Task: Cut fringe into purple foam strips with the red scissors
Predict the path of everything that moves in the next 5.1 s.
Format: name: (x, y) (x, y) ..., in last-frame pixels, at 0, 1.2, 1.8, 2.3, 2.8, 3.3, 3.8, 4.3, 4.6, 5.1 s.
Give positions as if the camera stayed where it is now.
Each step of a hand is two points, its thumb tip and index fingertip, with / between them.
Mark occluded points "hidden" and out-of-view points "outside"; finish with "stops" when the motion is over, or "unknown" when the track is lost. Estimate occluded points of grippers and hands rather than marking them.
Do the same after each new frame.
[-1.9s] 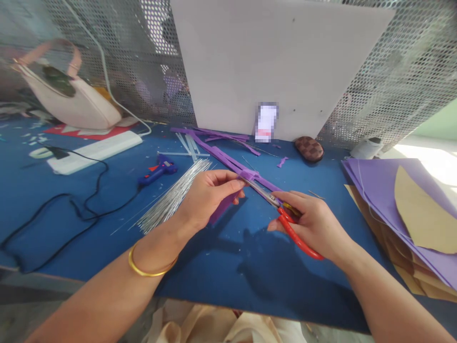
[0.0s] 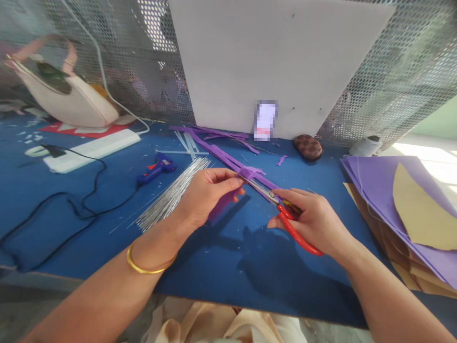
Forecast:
right hand: (268, 220)/(268, 196) (266, 221)/(267, 194) (268, 220)/(267, 199) (269, 221)/(270, 207) (267, 219)/(267, 194) (267, 220)/(266, 197) (267, 220)/(267, 200) (268, 220)/(270, 207) (268, 219)/(268, 197) (266, 219)/(267, 195)

